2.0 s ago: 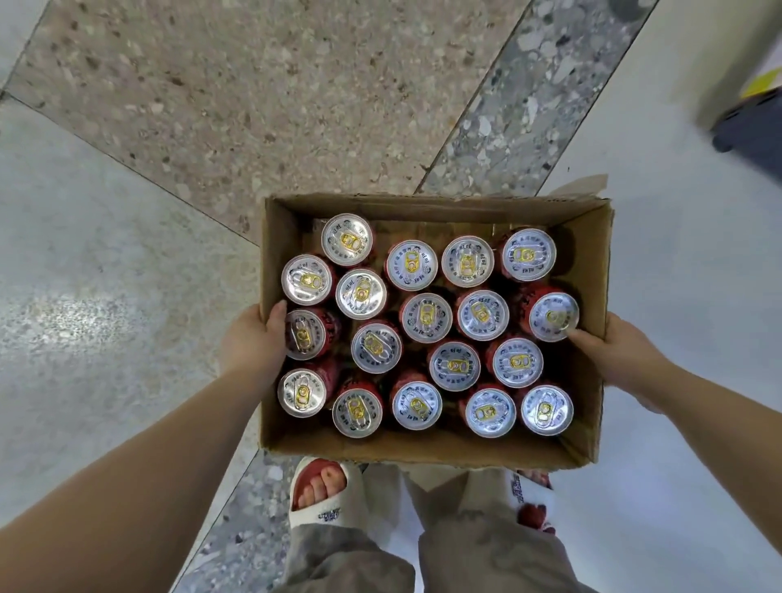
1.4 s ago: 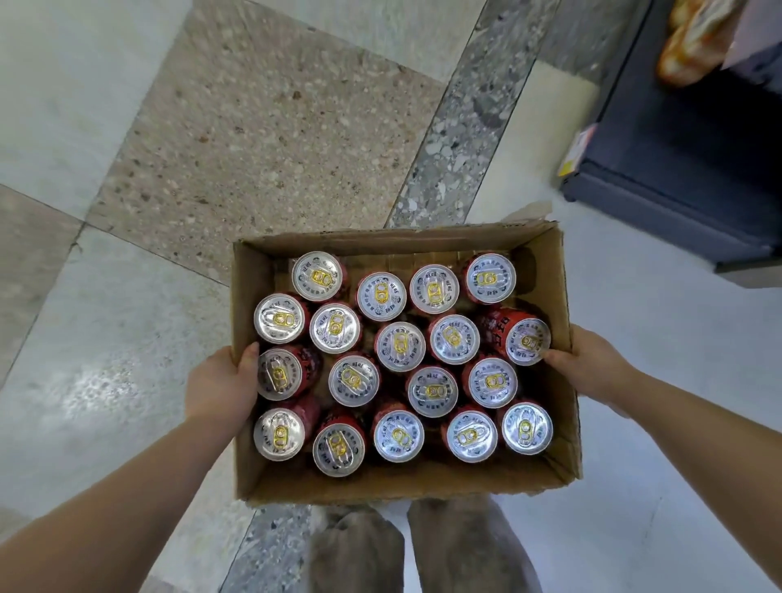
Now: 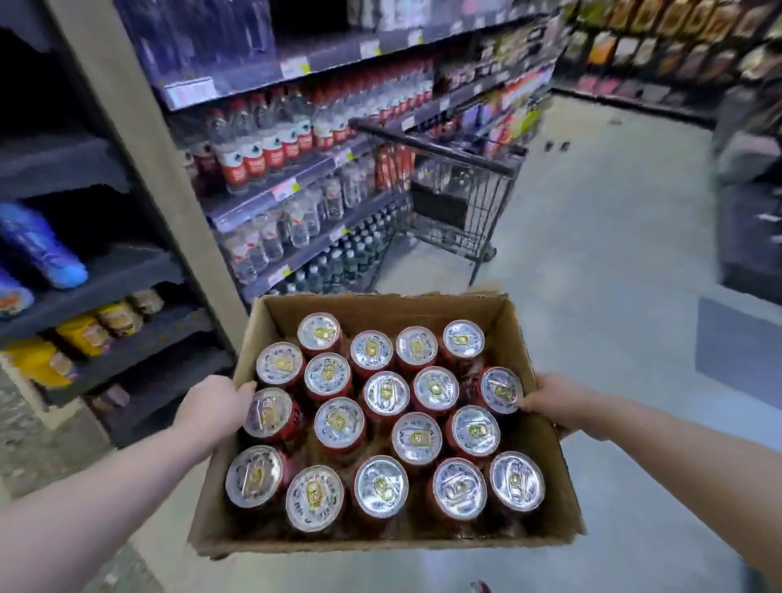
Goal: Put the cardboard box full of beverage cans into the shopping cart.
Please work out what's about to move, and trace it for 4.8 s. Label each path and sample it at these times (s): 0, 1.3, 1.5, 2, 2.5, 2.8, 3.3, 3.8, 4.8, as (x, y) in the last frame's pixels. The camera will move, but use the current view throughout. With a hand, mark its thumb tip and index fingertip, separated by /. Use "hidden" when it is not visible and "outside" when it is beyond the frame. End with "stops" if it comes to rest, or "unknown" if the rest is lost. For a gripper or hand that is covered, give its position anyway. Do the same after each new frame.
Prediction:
open cardboard box of cans: (386, 422) (662, 188) (652, 159) (576, 111) (502, 110) (482, 131) (472, 173) (465, 198) (467, 194)
red cartoon-face milk can: (462, 344) (719, 167) (697, 139) (590, 92) (495, 94) (465, 116) (456, 158) (450, 184) (450, 178)
red cartoon-face milk can: (415, 351) (684, 168) (666, 141) (571, 97) (481, 105) (455, 132) (449, 176) (444, 201) (446, 194)
red cartoon-face milk can: (496, 390) (736, 185) (716, 152) (613, 96) (520, 88) (488, 106) (474, 149) (465, 175) hidden
red cartoon-face milk can: (435, 391) (690, 188) (676, 159) (584, 108) (500, 107) (475, 128) (467, 169) (461, 194) (462, 187)
red cartoon-face milk can: (371, 355) (664, 152) (651, 129) (563, 90) (480, 101) (456, 128) (450, 173) (444, 199) (448, 187)
left hand: (249, 379)/(234, 402) (586, 155)/(576, 162) (583, 135)/(572, 145) (516, 104)/(518, 109) (457, 116)/(456, 128) (450, 141)/(456, 151) (449, 187)/(457, 194) (446, 218)/(451, 227) (458, 187)/(446, 190)
right hand: (511, 405)/(509, 399) (751, 192)/(751, 190) (728, 156)/(726, 160) (620, 101)/(618, 105) (522, 98)/(521, 101) (487, 119)/(487, 123) (474, 159)/(477, 163) (467, 179)/(470, 182) (456, 180)/(443, 177)

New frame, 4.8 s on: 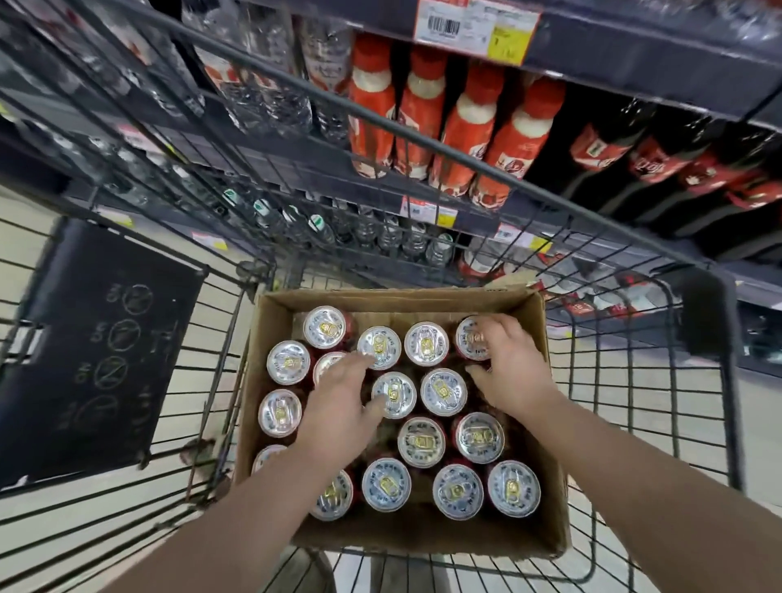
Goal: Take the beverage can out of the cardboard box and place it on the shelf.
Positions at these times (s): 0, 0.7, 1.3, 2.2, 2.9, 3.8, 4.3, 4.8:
red cartoon-face milk can: (473, 337) (500, 340) (533, 340) hidden hidden hidden hidden hidden
red cartoon-face milk can: (426, 344) (426, 344) (406, 319) hidden hidden hidden hidden hidden
left hand: (384, 388)/(373, 345) (463, 355)/(402, 310) (439, 348)/(404, 283) unknown
right hand: (467, 361)/(476, 311) (476, 358)/(511, 306) (487, 354)/(547, 298) unknown

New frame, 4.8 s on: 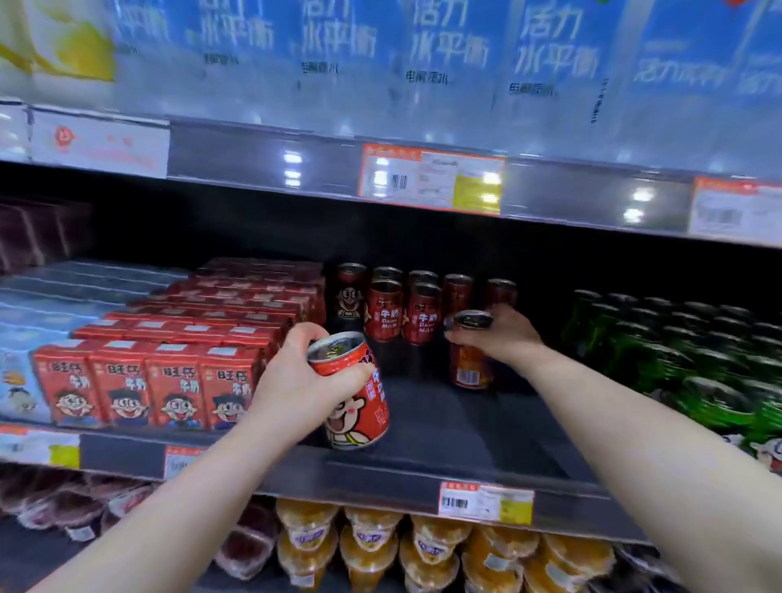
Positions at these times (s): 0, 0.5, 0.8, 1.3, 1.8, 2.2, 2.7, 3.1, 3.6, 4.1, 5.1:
red cartoon-face milk can: (472, 350) (462, 332) (460, 327) stops
red cartoon-face milk can: (349, 390) (381, 365) (389, 361) (386, 360) (396, 344) (367, 337) (346, 313) stops
left hand: (368, 363)/(338, 337) (398, 342)/(369, 325) (410, 340)/(375, 321) (411, 342)/(374, 316) (424, 344)/(382, 299) (382, 397)/(350, 357) (367, 387)/(342, 362) (369, 386)/(346, 363) (370, 388)/(349, 364) (372, 393)/(353, 368) (375, 395)/(358, 372)
right hand: (440, 332)/(462, 324) (464, 330)/(464, 293) (469, 341)/(468, 303) (459, 323)/(476, 293) (427, 319)/(426, 308) (357, 338)/(360, 298) (334, 310)/(343, 281) (364, 305)/(358, 277) (368, 302)/(369, 273) (383, 308)/(375, 277) (418, 312)/(419, 277)

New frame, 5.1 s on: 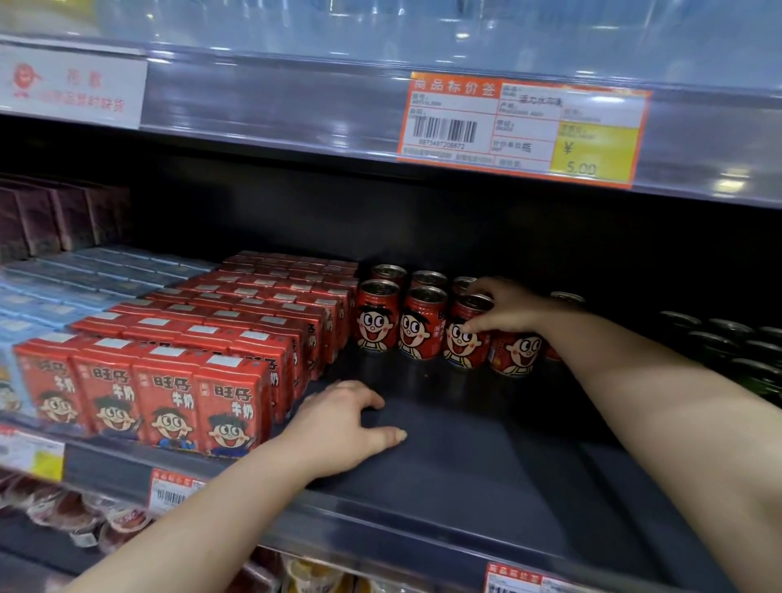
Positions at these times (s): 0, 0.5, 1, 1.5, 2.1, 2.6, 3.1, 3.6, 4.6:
left hand: (406, 426)/(388, 393) (407, 431)/(387, 402) (431, 431)/(406, 362) outside unknown
right hand: (463, 326)/(466, 284) (464, 318)/(478, 282) (488, 382)/(491, 336) outside unknown

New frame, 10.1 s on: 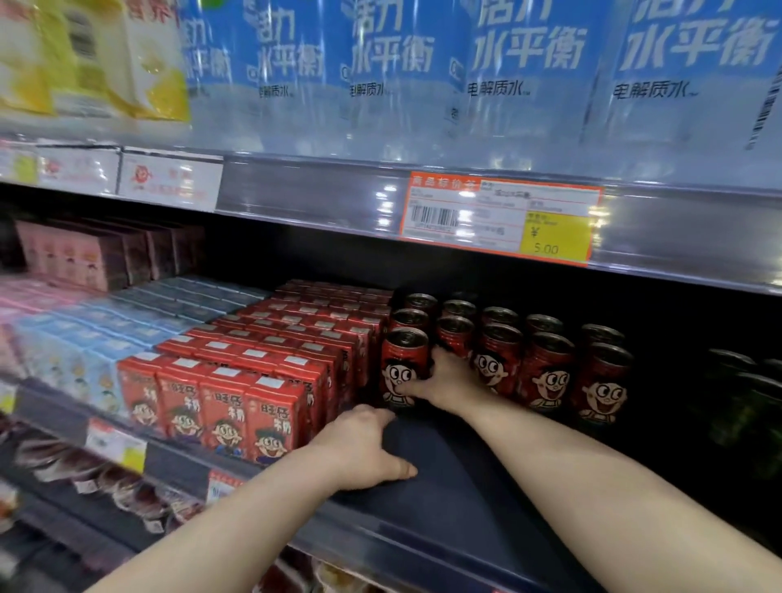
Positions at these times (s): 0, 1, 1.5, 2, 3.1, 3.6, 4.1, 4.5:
red cartoon-face milk can: (404, 366) (403, 367) (401, 395) hidden hidden hidden hidden hidden
left hand: (417, 466)/(395, 405) (406, 456)/(387, 425) (134, 508)/(105, 454) unknown
right hand: (396, 386)/(414, 353) (404, 376)/(420, 349) (188, 464)/(199, 393) outside outside outside outside outside

